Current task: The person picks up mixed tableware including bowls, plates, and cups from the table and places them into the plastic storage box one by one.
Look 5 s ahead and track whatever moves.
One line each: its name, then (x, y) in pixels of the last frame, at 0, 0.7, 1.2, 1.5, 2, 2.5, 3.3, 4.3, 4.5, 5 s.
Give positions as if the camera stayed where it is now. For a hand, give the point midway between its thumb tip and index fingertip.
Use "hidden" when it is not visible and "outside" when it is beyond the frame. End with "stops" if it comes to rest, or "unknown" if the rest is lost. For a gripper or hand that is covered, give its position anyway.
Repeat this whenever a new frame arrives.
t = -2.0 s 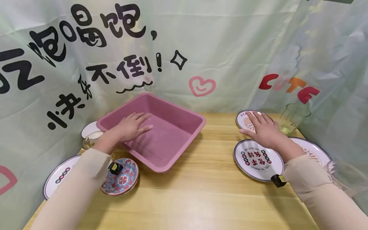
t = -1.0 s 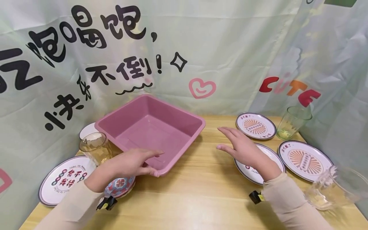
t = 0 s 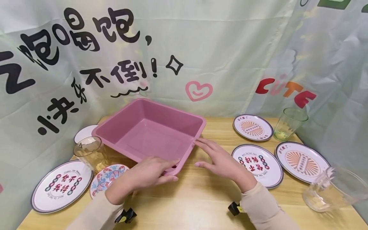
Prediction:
pink plastic storage box: (150, 136) (153, 136) (157, 135) (159, 135) (163, 135) (166, 135) (176, 136) (182, 137) (184, 136) (188, 134)
left hand: (181, 170) (184, 169) (172, 166) (167, 160) (162, 157) (165, 154) (142, 125) (139, 129) (140, 128) (144, 126)
right hand: (197, 153) (194, 155) (200, 151) (206, 149) (210, 146) (208, 165) (221, 165) (232, 139) (234, 133) (236, 129)

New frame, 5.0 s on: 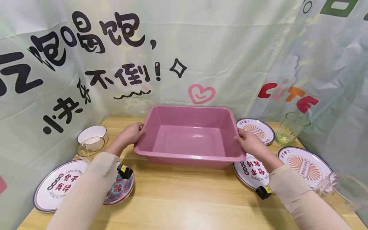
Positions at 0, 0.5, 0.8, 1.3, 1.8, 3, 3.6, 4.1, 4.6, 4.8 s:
pink plastic storage box: (190, 136) (194, 133) stops
left hand: (147, 127) (150, 125) (152, 125) (153, 124) (155, 133) (152, 132) (147, 137) (137, 142) (105, 151) (93, 156)
right hand: (238, 132) (241, 131) (243, 130) (246, 130) (246, 132) (250, 137) stops

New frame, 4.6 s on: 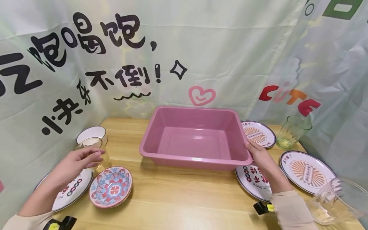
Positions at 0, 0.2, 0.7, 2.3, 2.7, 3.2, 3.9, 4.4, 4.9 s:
white plate with red characters: (68, 189) (68, 189) (68, 189) hidden (65, 183) (62, 177) (59, 158) (61, 136) (61, 118)
left hand: (104, 153) (91, 157) (72, 152) unknown

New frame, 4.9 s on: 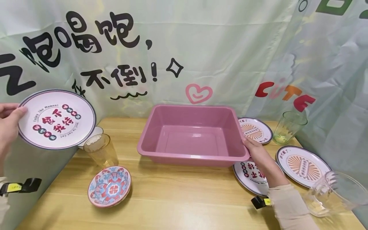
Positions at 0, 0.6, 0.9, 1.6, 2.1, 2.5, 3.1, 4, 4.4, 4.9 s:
white plate with red characters: (56, 119) (86, 113) (101, 113) (134, 113) (149, 112) (160, 113) (172, 111) (187, 111) (186, 116) (183, 124)
left hand: (23, 106) (61, 100) (79, 98) (117, 99) (132, 99) (144, 99) (157, 99) (172, 102) (172, 107) (170, 115)
right hand: (247, 137) (246, 138) (244, 139) (245, 143) (250, 131) (241, 115) (221, 106) (207, 104) (205, 109) (202, 117)

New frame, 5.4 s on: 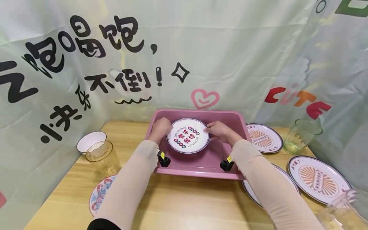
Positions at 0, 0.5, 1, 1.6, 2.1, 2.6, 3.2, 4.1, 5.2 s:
white plate with red characters: (188, 135) (187, 142) (184, 147) (184, 152) stops
left hand: (174, 128) (168, 136) (168, 137) (170, 145) (172, 144) (173, 129) (166, 125) (146, 135) (143, 152)
right hand: (206, 130) (206, 138) (204, 142) (206, 150) (207, 150) (211, 146) (213, 135) (238, 132) (256, 153)

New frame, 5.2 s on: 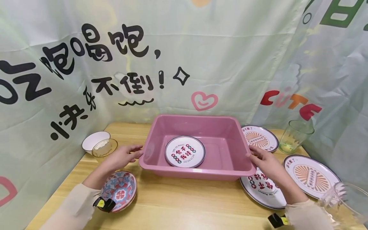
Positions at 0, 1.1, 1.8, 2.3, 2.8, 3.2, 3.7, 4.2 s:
left hand: (146, 150) (150, 148) (151, 141) stops
right hand: (251, 150) (254, 155) (267, 156) (276, 159) (272, 163) (273, 166) (278, 167) (281, 166)

